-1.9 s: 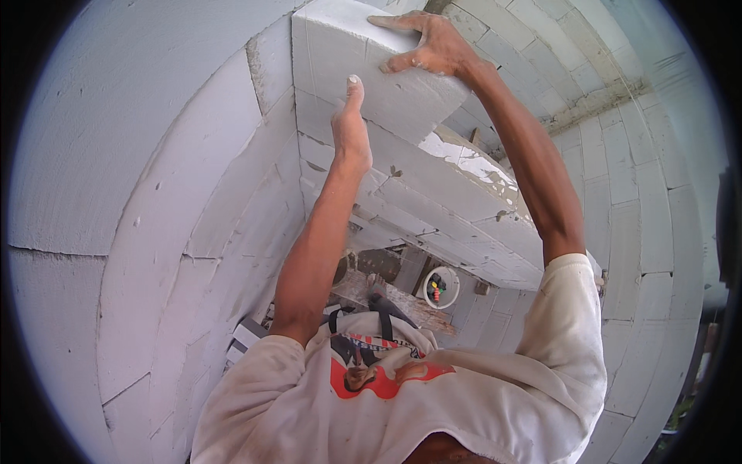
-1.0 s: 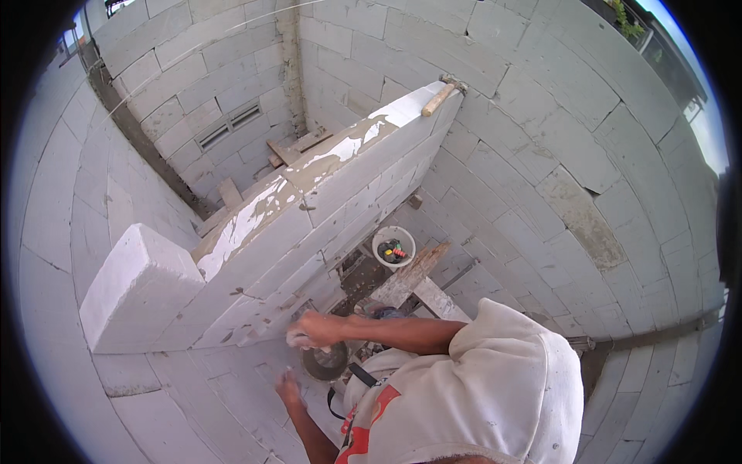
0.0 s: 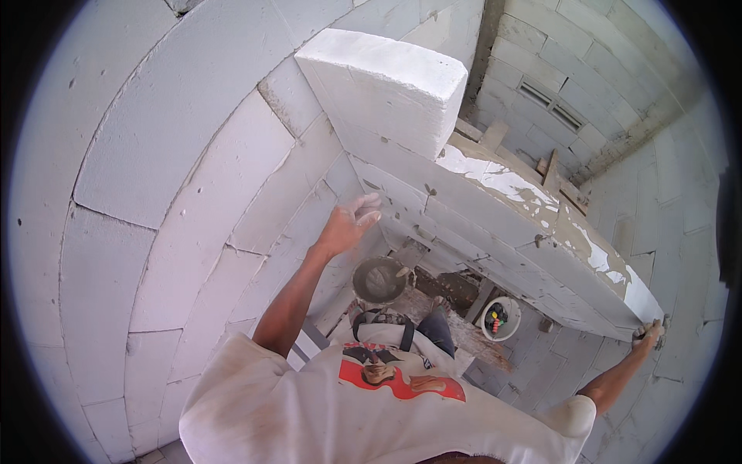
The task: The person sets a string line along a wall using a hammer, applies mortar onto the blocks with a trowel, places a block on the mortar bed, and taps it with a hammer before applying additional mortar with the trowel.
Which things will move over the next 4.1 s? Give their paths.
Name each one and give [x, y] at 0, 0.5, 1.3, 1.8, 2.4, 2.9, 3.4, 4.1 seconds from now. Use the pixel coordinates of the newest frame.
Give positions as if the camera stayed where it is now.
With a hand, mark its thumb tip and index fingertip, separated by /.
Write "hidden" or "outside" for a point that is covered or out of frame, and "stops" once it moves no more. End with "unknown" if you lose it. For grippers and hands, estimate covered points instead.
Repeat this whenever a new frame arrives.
short white concrete block: [385, 87] [398, 103] [397, 104] [393, 105] stops
wooden-handled claw hammer: [652, 332] [581, 343] [456, 201] [443, 203] [445, 207] [377, 166] [365, 165] [437, 205]
left hand: [376, 215]/[373, 197] [401, 87]/[425, 33] [394, 111]/[431, 46] [395, 107]/[432, 45] [397, 106]/[438, 46] [397, 106]/[438, 44] [398, 106]/[439, 47] [394, 106]/[436, 51]
right hand: [658, 316]/[653, 321] [589, 326]/[588, 324] [448, 195]/[483, 182] [442, 195]/[477, 181] [444, 228]/[478, 204] [395, 189]/[376, 169] [387, 190]/[378, 162] [458, 195]/[444, 195]

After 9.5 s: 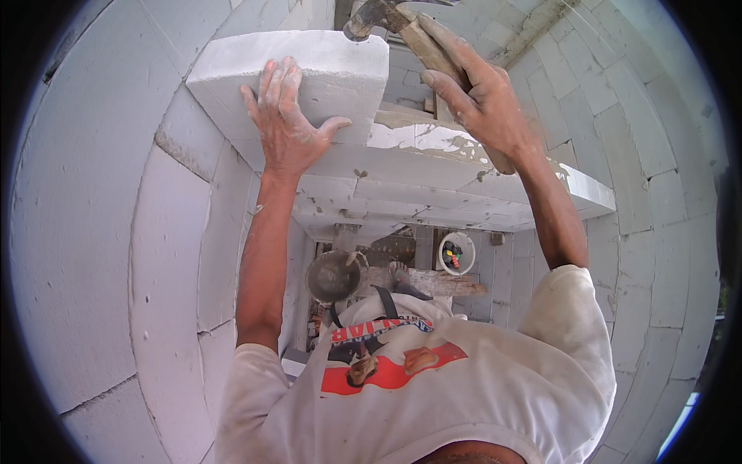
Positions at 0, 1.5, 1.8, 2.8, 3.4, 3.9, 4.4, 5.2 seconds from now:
short white concrete block: [296, 93] [284, 83] stops
wooden-handled claw hammer: [435, 64] [594, 210] [601, 208] stops
mortar bucket: [335, 277] [335, 277] [335, 277] [337, 267] [329, 270] [340, 276] [360, 279] [349, 259]
mortar trowel: [349, 260] [349, 260] [349, 260] [346, 268] [344, 259] [350, 250] [358, 271] [388, 247]
left hand: [349, 120]/[301, 73] [334, 315]/[327, 305] [329, 311]/[323, 309] [304, 284]/[319, 288] [273, 263]/[298, 264] [265, 237]/[289, 260] [296, 240]/[314, 259] [264, 251]/[303, 253]
right hand: [425, 86]/[419, 37] [596, 207]/[601, 208] [521, 283]/[519, 285] [355, 273]/[356, 271] [367, 286]/[362, 273] [371, 283]/[367, 263] [369, 294]/[370, 291] [391, 292]/[386, 286]

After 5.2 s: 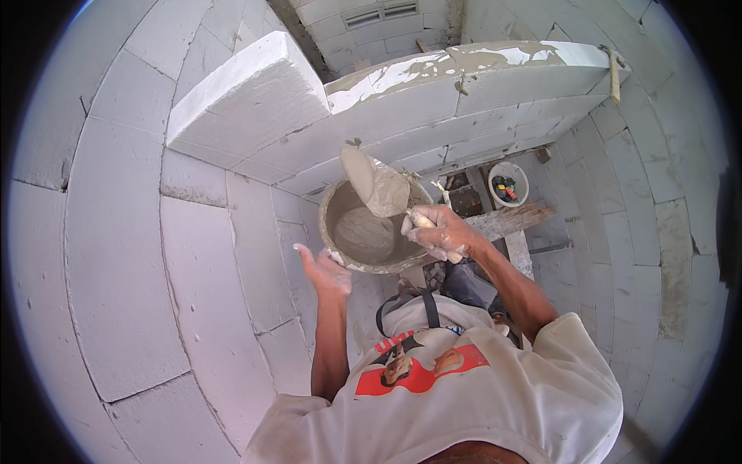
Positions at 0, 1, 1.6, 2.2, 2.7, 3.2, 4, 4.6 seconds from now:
mortar bucket: [373, 223] [369, 254] [379, 239] [406, 243] [406, 228] [397, 219] stops
mortar trowel: [385, 191] [295, 80] [405, 206] [405, 260] [416, 233] [405, 219] [409, 226] [409, 226]
left hand: [297, 246]/[339, 235] [304, 265]/[339, 260] [316, 247]/[346, 248] [348, 244]/[370, 253] [361, 238]/[376, 242] [354, 223]/[367, 227] [353, 229]/[356, 243] [353, 276]/[350, 287]
right hand: [413, 236]/[408, 232] [282, 142]/[300, 129] [403, 252]/[414, 237] [407, 277]/[415, 272] [413, 246]/[420, 242] [400, 226]/[404, 227] [459, 351]/[473, 361] [466, 342]/[476, 353]

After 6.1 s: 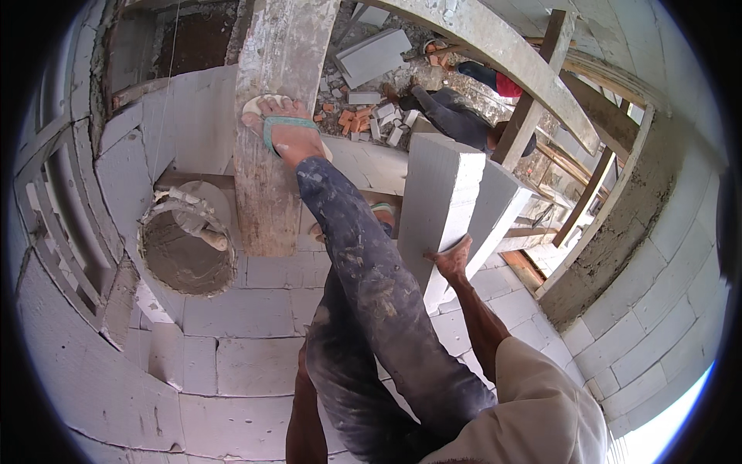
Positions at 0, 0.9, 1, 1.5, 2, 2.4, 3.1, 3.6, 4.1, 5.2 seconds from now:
long white concrete block: [438, 215] outside outside outside outside hidden hidden hidden hidden hidden
right hand: [423, 253]/[460, 237] [539, 434]/[585, 452] outside outside unknown

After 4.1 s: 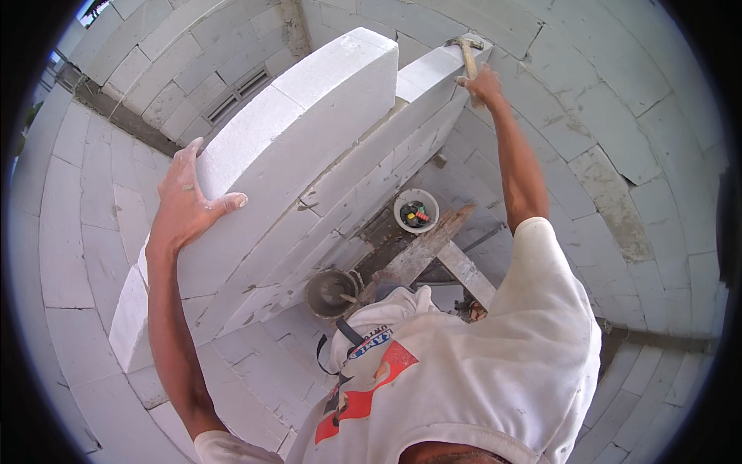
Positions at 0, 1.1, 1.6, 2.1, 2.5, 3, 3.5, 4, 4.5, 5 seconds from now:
wooden-handled claw hammer: [470, 65] [471, 53] [471, 53] [462, 63] [444, 89] [415, 100] [441, 109] [105, 370] [103, 307] [143, 244]
long white concrete block: [278, 157] [289, 152] [289, 151] [287, 147] [290, 145] [277, 156] [245, 187] [238, 196] [222, 212] [205, 237]
left hand: [246, 207]/[197, 142] [266, 176]/[237, 108] [269, 179]/[237, 109] [262, 180]/[234, 110] [265, 181]/[237, 109] [266, 176]/[238, 107] [184, 253]/[146, 210] [176, 297]/[141, 243] [177, 298]/[143, 239] [171, 294]/[148, 249]
right hand: [451, 77]/[479, 62] [387, 105]/[371, 70] [426, 72]/[427, 42] [456, 83]/[460, 75] [451, 101]/[452, 84] [440, 112]/[433, 97] [481, 102]/[484, 77] [290, 141]/[271, 95] [193, 139]/[171, 120] [192, 167]/[188, 166]

